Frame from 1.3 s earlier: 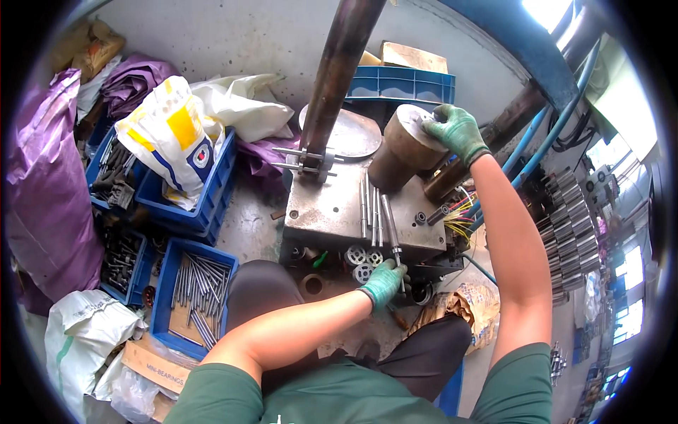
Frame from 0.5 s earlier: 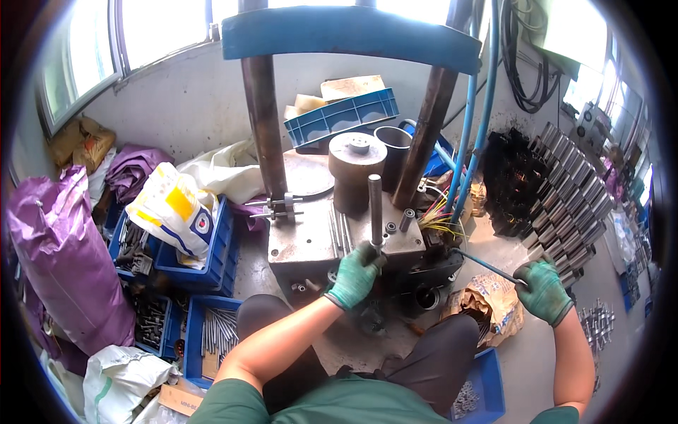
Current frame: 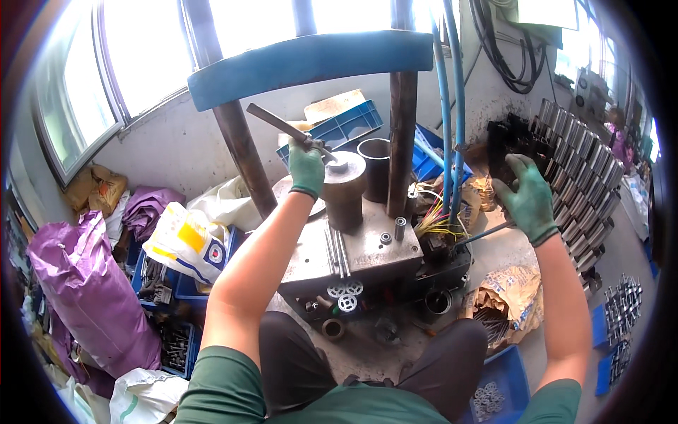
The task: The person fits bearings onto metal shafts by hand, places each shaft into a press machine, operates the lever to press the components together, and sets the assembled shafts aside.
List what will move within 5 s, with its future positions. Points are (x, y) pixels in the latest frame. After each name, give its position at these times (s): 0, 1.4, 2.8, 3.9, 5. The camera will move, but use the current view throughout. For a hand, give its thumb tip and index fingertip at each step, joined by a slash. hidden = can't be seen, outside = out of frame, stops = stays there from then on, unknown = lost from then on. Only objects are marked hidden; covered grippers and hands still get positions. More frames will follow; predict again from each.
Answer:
steel shaft with bearing: (319, 149) (341, 138) (340, 140) (338, 148) (340, 148)
long steel sleeve tube: (275, 122) (337, 96) (339, 98) (335, 104) (336, 107)
blue press lever with knob: (485, 233) (477, 279) (475, 234) (477, 280) (476, 272)
left hand: (324, 145)/(314, 131) (345, 140)/(343, 139) (345, 139)/(345, 141) (339, 133)/(342, 140) (340, 139)/(342, 144)
right hand: (497, 182)/(510, 159) (497, 326)/(503, 327) (521, 178)/(519, 165) (498, 330)/(500, 330) (508, 309)/(504, 302)

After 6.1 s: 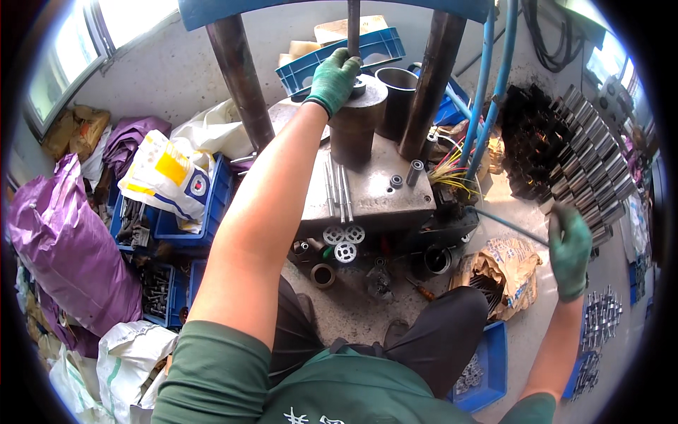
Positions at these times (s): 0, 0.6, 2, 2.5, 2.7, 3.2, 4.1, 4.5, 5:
steel shaft with bearing: (354, 70) (356, 72) (282, 185) (264, 186) stops
long steel sleeve tube: (354, 26) (359, 32) (355, 192) stops
round metal rotor disc: (358, 87) (358, 89) (301, 188) (288, 185) (282, 183) stops
blue press lever with knob: (513, 227) (508, 188) (511, 223) (518, 240) stops
small ball bearing: (417, 165) (417, 165) (417, 165) (417, 165) (417, 165) (418, 166) (402, 187) (402, 194) (398, 196)
left hand: (357, 59)/(358, 60) (362, 64)/(362, 56) (272, 173)/(274, 176) (282, 176)/(285, 177) (333, 202)/(324, 188) (322, 207)/(319, 192) (380, 247)/(380, 240) (381, 248)/(383, 242) (381, 243)/(384, 234)
right hand: (555, 216)/(557, 207) (541, 122)/(544, 121) (548, 212)/(550, 201) (505, 237)/(508, 219) (438, 200)/(435, 186) (418, 178)/(420, 163) (411, 194)/(405, 179) (418, 186)/(406, 181) (402, 195)/(388, 191)

